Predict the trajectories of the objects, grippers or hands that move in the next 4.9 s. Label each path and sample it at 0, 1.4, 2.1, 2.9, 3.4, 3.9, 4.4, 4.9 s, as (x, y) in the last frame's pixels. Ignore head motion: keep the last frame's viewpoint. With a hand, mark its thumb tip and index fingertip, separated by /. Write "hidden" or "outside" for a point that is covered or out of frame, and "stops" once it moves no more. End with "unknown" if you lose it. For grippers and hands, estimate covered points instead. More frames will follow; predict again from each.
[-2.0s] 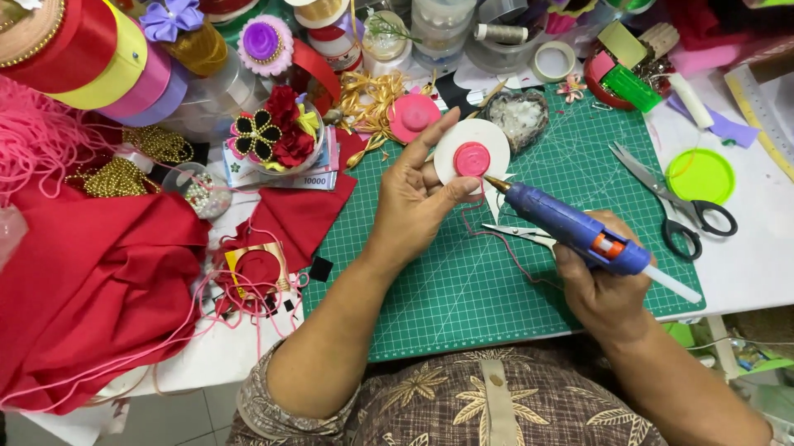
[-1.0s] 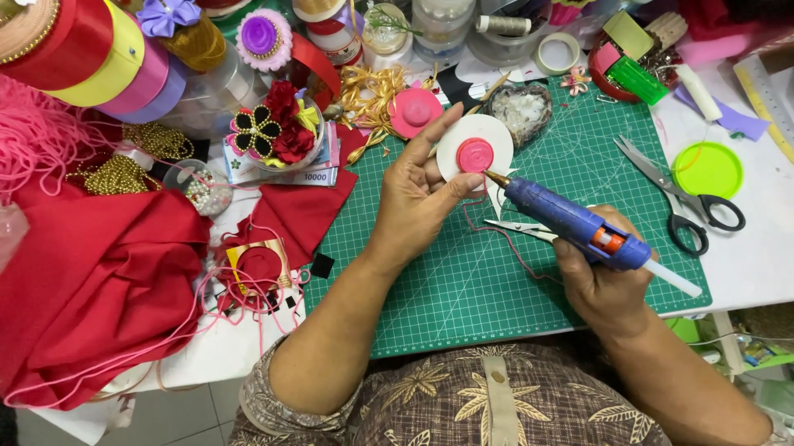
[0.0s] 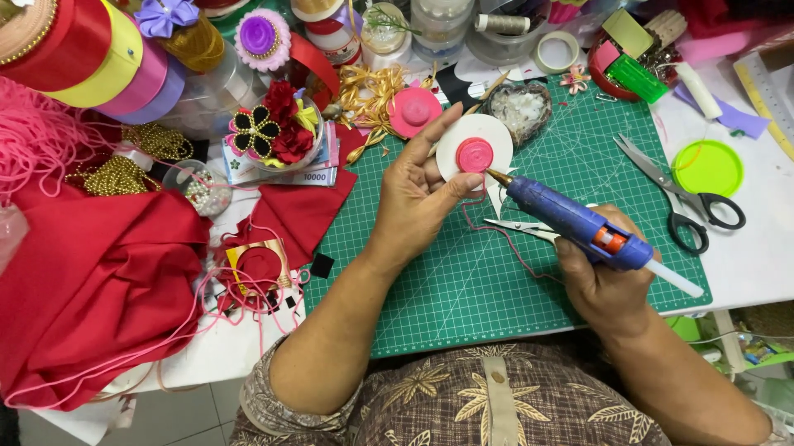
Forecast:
blue hot glue gun: (577, 223) (584, 115) stops
white disc with pink center (mini hat): (474, 154) (462, 144) (441, 131) (460, 155) (467, 163) (472, 177) (477, 184) (481, 175)
pink cord strand: (510, 244) (518, 257) (466, 178) (536, 238) stops
left hand: (484, 179)/(456, 109) (470, 169)/(439, 103) (439, 155)/(401, 97) (467, 180)/(450, 104) (473, 188)/(463, 111) (477, 201)/(474, 125) (480, 208)/(483, 136) (478, 202)/(470, 137)
right hand: (564, 238)/(576, 231) (578, 137)/(583, 145) (446, 207)/(456, 177) (502, 169)/(506, 161) (506, 166)/(510, 158) (504, 171)/(510, 161) (501, 174)/(509, 164) (506, 170)/(516, 161)

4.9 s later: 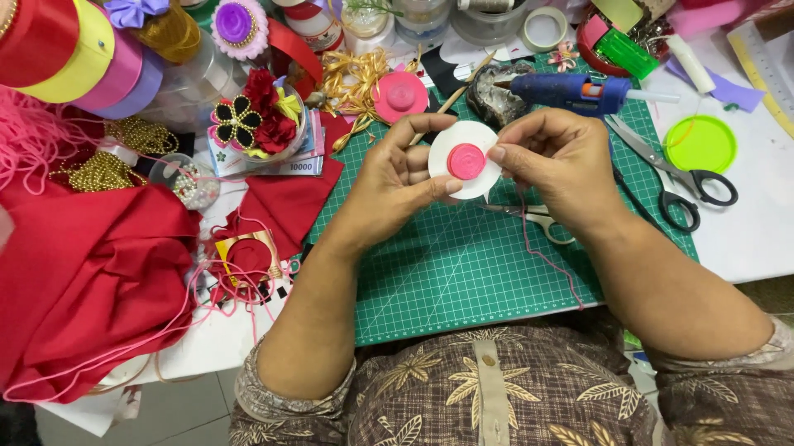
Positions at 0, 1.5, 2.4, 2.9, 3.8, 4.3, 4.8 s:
white disc with pink center (mini hat): (465, 160) (464, 151) (468, 150) (468, 152) (458, 142) (445, 134) (444, 138)
pink cord strand: (524, 223) (522, 228) (522, 229) (520, 229) (520, 236) (510, 244) (506, 244)
left hand: (463, 187)/(454, 121) (458, 179)/(446, 112) (462, 174)/(458, 100) (470, 175)/(457, 101) (459, 161)/(440, 93) (447, 159)/(423, 89) (446, 159)/(420, 87)
right hand: (492, 153)/(502, 144) (484, 157)/(499, 153) (485, 161)/(498, 154) (484, 163)/(496, 155) (482, 159)/(495, 152) (601, 150)/(640, 152) (570, 122)/(567, 120)

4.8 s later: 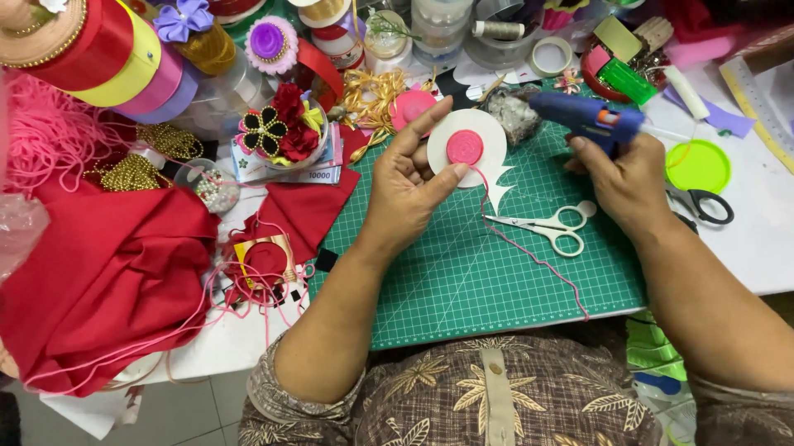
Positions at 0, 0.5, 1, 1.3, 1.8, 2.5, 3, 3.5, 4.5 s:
blue hot glue gun: (588, 118) (576, 212) (570, 210) (570, 211) (570, 211) (579, 206) (579, 206) (583, 205) (588, 201)
left hand: (467, 167)/(444, 100) (470, 167)/(449, 105) (471, 169)/(451, 106) (471, 168)/(451, 106) (472, 168)/(452, 106) (473, 170)/(452, 107) stops
right hand: (579, 139)/(576, 137) (568, 229)/(574, 219) (561, 227)/(570, 219) (560, 228)/(571, 219) (560, 226)/(572, 219) (568, 222)/(585, 217) (569, 223)/(587, 219) (571, 222)/(589, 216) (575, 219)/(590, 216)

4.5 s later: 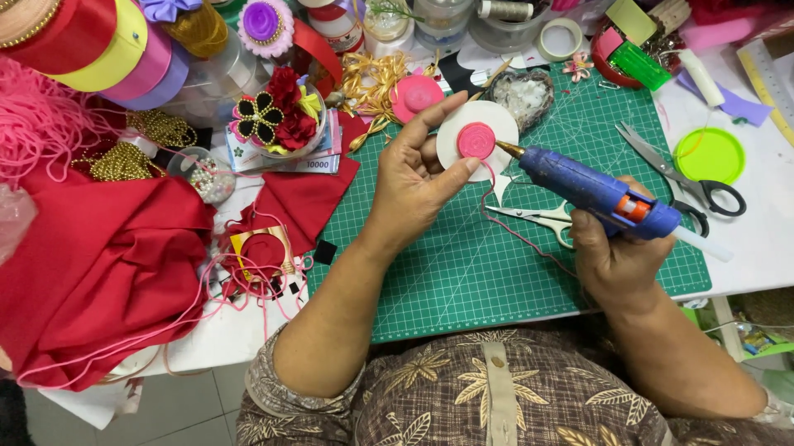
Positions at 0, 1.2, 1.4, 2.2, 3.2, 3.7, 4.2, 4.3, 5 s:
blue hot glue gun: (597, 193) (609, 187) (619, 124) (594, 100) stops
white disc with pink center (mini hat): (476, 140) (481, 146) (471, 136) (447, 119) (465, 150) (471, 167) (476, 178) (477, 181) (482, 171)
pink cord strand: (519, 237) (522, 236) (524, 238) (520, 232) (565, 243) (563, 241) (562, 239) (562, 239) (555, 237)
left hand: (480, 163)/(461, 97) (484, 169)/(470, 102) (474, 158)/(454, 94) (455, 139)/(421, 81) (465, 168)/(457, 107) (466, 185)/(471, 124) (471, 195)/(484, 136) (470, 197)/(484, 138) (469, 183)/(480, 114)
right hand: (582, 213)/(598, 209) (591, 203)/(604, 200) (603, 146)/(602, 146) (641, 148)/(707, 123) (509, 165)/(514, 154) (509, 167)/(514, 156) (506, 174)/(511, 162) (505, 176)/(510, 164) (500, 168)/(509, 160)

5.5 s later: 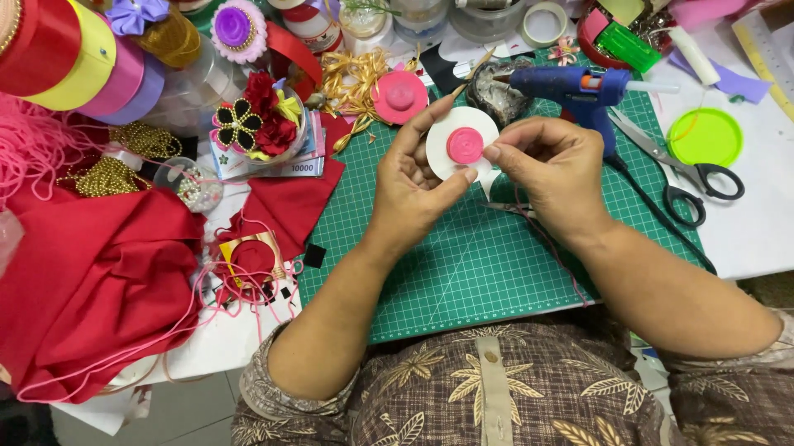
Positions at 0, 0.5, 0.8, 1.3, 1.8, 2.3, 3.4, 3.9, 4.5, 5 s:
white disc with pink center (mini hat): (464, 145) (464, 144) (461, 147) (453, 151) (455, 157) (459, 165) (462, 152) (457, 155) (458, 152) (444, 142)
pink cord strand: (538, 230) (538, 231) (539, 231) (545, 239) (549, 247) (549, 247) (548, 246) (552, 252) (554, 252) (505, 240)
left hand: (473, 169)/(447, 95) (468, 162)/(449, 95) (474, 171)/(447, 96) (463, 172)/(446, 101) (463, 180)/(454, 110) (465, 186)/(464, 115) (475, 176)/(449, 105) (467, 177)/(451, 109) (471, 173)/(451, 106) (454, 170)/(434, 99)
right hand: (485, 148)/(496, 142) (485, 148)/(495, 144) (481, 152)/(492, 146) (478, 154)/(487, 150) (479, 155)/(487, 149) (475, 160)/(480, 156) (481, 154)/(488, 148) (481, 158)/(486, 153) (485, 157)/(490, 152) (600, 150)/(627, 148)

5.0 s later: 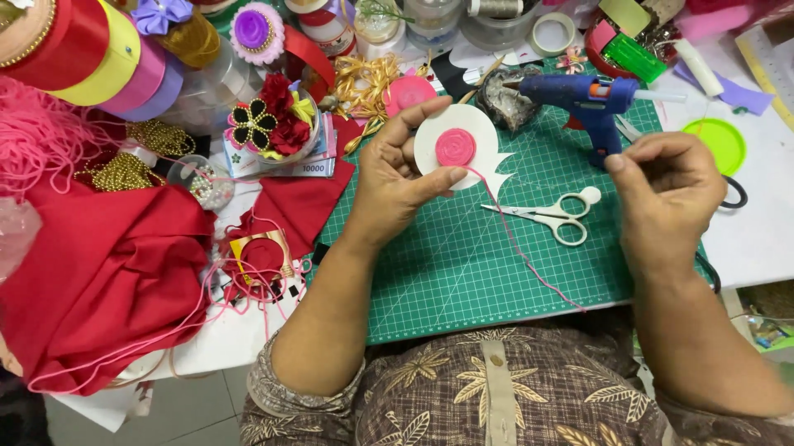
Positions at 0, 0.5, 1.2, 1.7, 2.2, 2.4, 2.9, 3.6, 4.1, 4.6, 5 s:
blue hot glue gun: (583, 97) (580, 97) (594, 223) (585, 222) (584, 221) (587, 220) (587, 221) (596, 215) (599, 213) (617, 74) (590, 82)
white disc with pink center (mini hat): (455, 146) (465, 166) (465, 158) (465, 159) (466, 160) (466, 160) (467, 160) (469, 163) (473, 168) (467, 157) (450, 142)
left hand: (465, 173)/(446, 104) (471, 194)/(454, 128) (474, 189)/(452, 122) (477, 191)/(453, 123) (477, 191)/(453, 124) (478, 191)/(454, 124) (478, 192)/(454, 124) (478, 194)/(459, 125) (481, 199)/(465, 128) (477, 187)/(457, 121) (463, 166)/(435, 107)
right hand: (606, 158)/(632, 156) (569, 126)/(569, 119) (582, 239)/(587, 229) (573, 240)/(580, 229) (571, 239)/(579, 226) (573, 238)/(581, 224) (574, 239)/(583, 228) (582, 235)/(596, 226) (585, 232)/(601, 221) (603, 97)/(596, 113) (587, 104)/(588, 103)

